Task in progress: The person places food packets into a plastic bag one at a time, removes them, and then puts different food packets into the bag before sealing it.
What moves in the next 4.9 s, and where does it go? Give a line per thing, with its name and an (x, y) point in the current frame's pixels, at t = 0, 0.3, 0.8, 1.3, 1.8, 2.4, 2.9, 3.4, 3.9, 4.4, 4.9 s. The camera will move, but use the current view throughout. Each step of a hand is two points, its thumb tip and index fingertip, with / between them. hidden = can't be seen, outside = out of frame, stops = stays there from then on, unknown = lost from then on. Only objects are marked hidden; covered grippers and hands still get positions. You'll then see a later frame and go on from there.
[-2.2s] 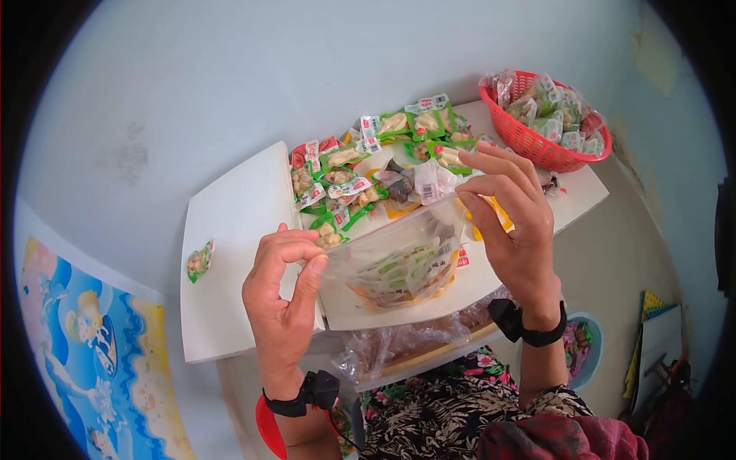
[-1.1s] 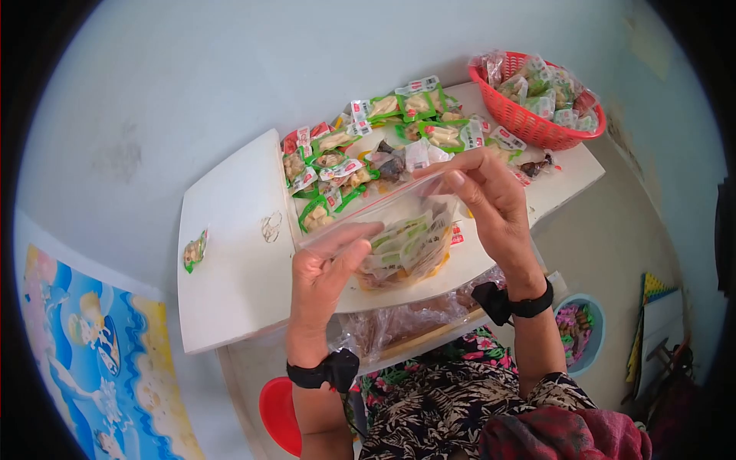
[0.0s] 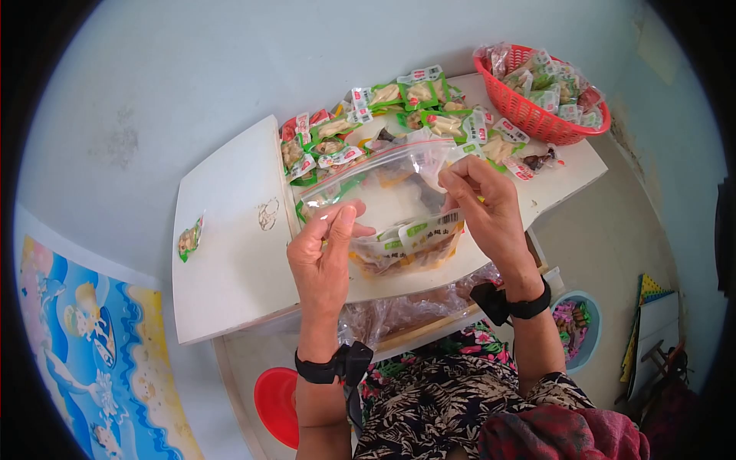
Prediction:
clear zip bag filled with yellow food packets: (397, 219) (401, 224) (417, 239) (419, 243) (403, 255) (542, 86) (554, 72) (545, 81) stops
left hand: (350, 212)/(356, 201) (353, 211)/(313, 178) (372, 237)/(403, 192) (405, 265)/(398, 215) (407, 259)/(367, 187) (394, 262)/(378, 233) (401, 263)/(388, 235) (403, 263)/(391, 233) (398, 269)/(389, 243) (366, 324)/(359, 309) (373, 331)/(367, 325)
right hand: (443, 177)/(446, 186) (445, 185)/(454, 174) (444, 203)/(446, 190) (443, 192)/(450, 176) (417, 242)/(431, 237) (579, 76)/(574, 88) (575, 70)/(576, 79) (565, 87)/(571, 98) (542, 192)/(540, 183) (461, 310)/(462, 301) (446, 309)/(449, 292)

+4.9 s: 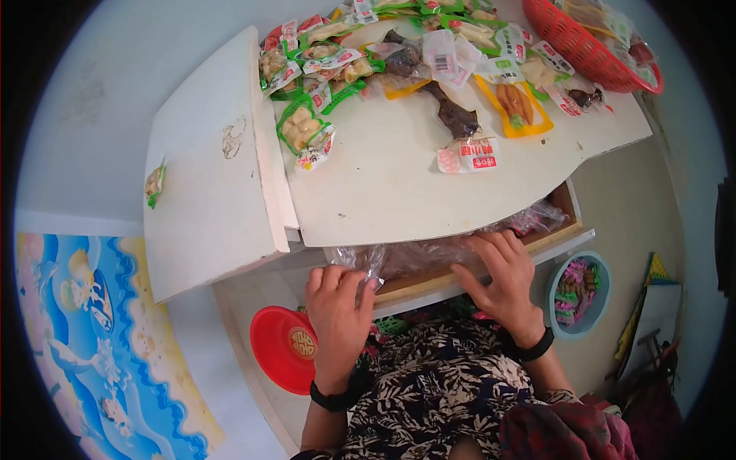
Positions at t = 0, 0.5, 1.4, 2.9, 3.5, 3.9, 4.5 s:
clear plastic zip bag: (359, 264) (370, 265) (420, 258) (415, 185) (409, 182) (418, 177) (388, 170)
left hand: (369, 283)/(362, 276) (268, 292)/(292, 287) (328, 249)/(346, 253) (376, 252)/(386, 221) (426, 235)/(398, 170) (422, 258)/(387, 192) (423, 223)/(411, 184)
right hand: (462, 263)/(469, 243) (469, 276)/(463, 251) (502, 211)/(496, 213) (523, 212)/(515, 207) (510, 173)/(520, 181) (514, 171)/(521, 187) (470, 178)/(477, 184)

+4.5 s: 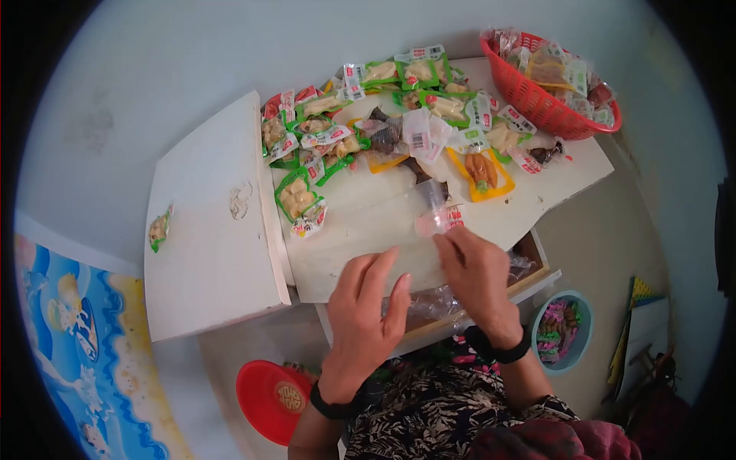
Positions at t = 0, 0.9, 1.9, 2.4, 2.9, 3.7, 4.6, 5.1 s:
clear plastic zip bag: (374, 236) (357, 238) (369, 235) (368, 238) (394, 233) (439, 226) (401, 230) (405, 236)
packaged dark duck leg: (430, 190) (430, 190) (451, 251) (456, 276) (493, 253) (416, 243) (374, 242) (381, 247)
left hand: (403, 279)/(393, 248) (396, 245)/(391, 240) (395, 247)/(388, 238) (397, 249)/(388, 237) (417, 254)/(405, 236) (482, 252)/(480, 245) (458, 254)/(458, 235) (356, 215)/(335, 179)
right hand: (442, 240)/(448, 245) (444, 219)/(458, 185) (451, 242)/(460, 187) (461, 241)/(470, 211) (554, 241)/(553, 239) (477, 247)/(473, 252) (436, 249)/(424, 226) (419, 249)/(422, 217)

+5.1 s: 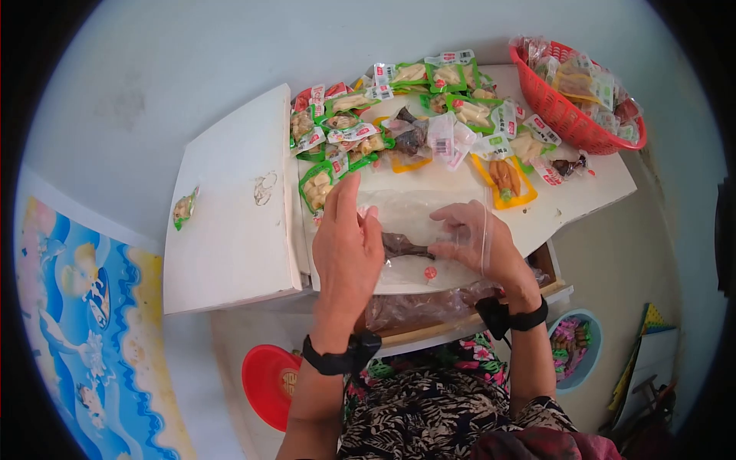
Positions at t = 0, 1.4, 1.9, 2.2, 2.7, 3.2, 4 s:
clear plastic zip bag: (420, 236) (414, 237) (405, 235) (402, 227) (402, 225) (401, 224) (425, 232)
packaged dark duck leg: (414, 136) (414, 136) (414, 136) (414, 136) (414, 136) (422, 127) (422, 253)
left hand: (373, 211)/(356, 175) (364, 207)/(364, 181) (414, 295)/(420, 281) (411, 291)/(419, 274) (409, 294)/(419, 273) (410, 295)/(417, 278) (405, 276)/(418, 255)
right hand: (432, 249)/(438, 219) (434, 240)/(429, 231) (508, 230)/(497, 230) (502, 167)/(492, 163) (444, 141)/(453, 119) (462, 134)/(456, 121) (452, 326)/(447, 318)

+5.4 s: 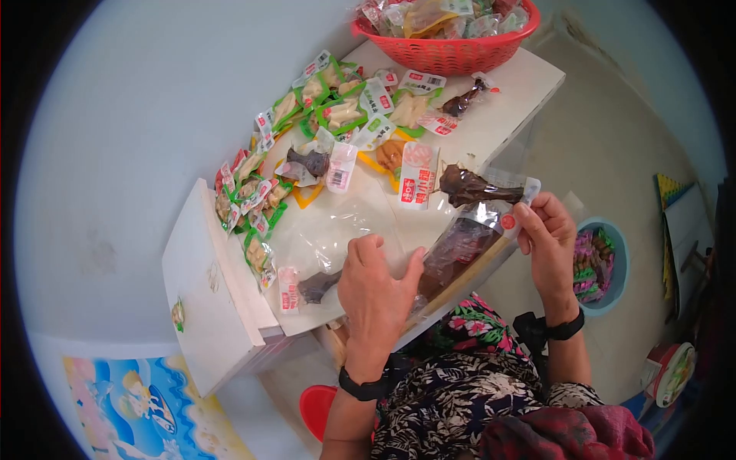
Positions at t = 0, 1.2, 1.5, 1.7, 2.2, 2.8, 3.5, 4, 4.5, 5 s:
clear plastic zip bag: (339, 247) (357, 241) (358, 235) (361, 232) (381, 226) (389, 223) (367, 230) (367, 230) (367, 230) (354, 239)
packaged dark duck leg: (466, 186) (336, 235) (321, 234) stops
packaged dark duck leg: (315, 163) (315, 163) (315, 163) (315, 163) (315, 163) (315, 163) (318, 232) (393, 302) (480, 218) (479, 209)
left hand: (412, 252)/(380, 241) (386, 273)/(381, 260) (371, 274)/(365, 263) (372, 276)/(363, 266) (373, 268)/(366, 261) (376, 272)/(365, 263) (310, 293)/(285, 248) (384, 333)/(367, 279) (376, 275)/(344, 250) (410, 250)/(397, 246)
right hand: (522, 206)/(518, 208) (374, 232)/(379, 230) (365, 248)/(364, 230) (370, 239)/(366, 221) (374, 188)/(371, 185) (332, 173)/(331, 143) (337, 270)/(338, 256) (420, 272)/(416, 240) (536, 223)/(521, 214) (535, 225)/(520, 212)

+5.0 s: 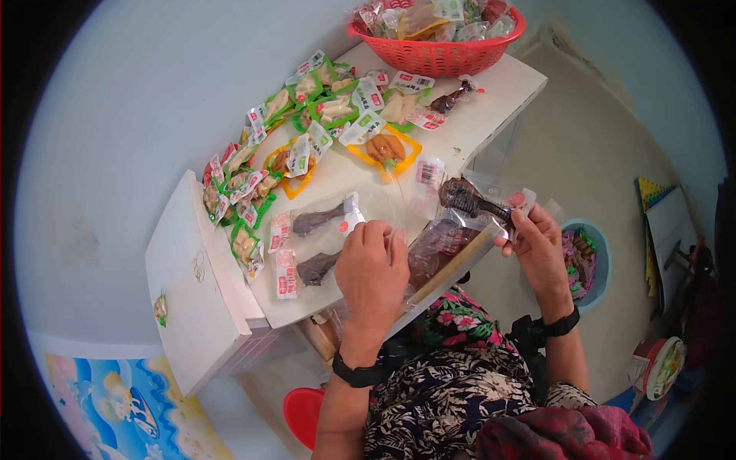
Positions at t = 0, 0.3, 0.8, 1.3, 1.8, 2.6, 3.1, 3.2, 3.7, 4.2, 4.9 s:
clear plastic zip bag: (339, 236) (338, 236) (339, 239) (360, 232) (358, 235) (356, 238) (349, 245) (349, 246) (342, 249) (333, 246) (327, 248)
packaged dark duck leg: (466, 198) (443, 211) (396, 239) (325, 263) (312, 268) (297, 268) stops
packaged dark duck leg: (445, 102) (445, 102) (445, 102) (445, 102) (445, 102) (445, 102) (445, 102) (444, 106) (447, 141) (436, 151) (420, 227)
left hand: (399, 236)/(386, 232) (381, 235)/(375, 231) (375, 241)/(374, 234) (377, 252)/(371, 240) (362, 259)/(353, 248) (351, 254)/(344, 245) (349, 252)/(342, 245) (349, 252)/(343, 245) (349, 251)/(345, 246) (355, 248)/(351, 243) (355, 247)/(349, 240)
right hand: (520, 209)/(505, 199) (504, 217)/(488, 208) (440, 222)/(437, 225) (376, 251)/(367, 243) (362, 262)/(358, 258) (390, 198)/(396, 203) (473, 113)/(450, 90) (472, 117)/(453, 94) (477, 151)/(496, 124) (472, 146)/(477, 141) (474, 216)/(472, 211)

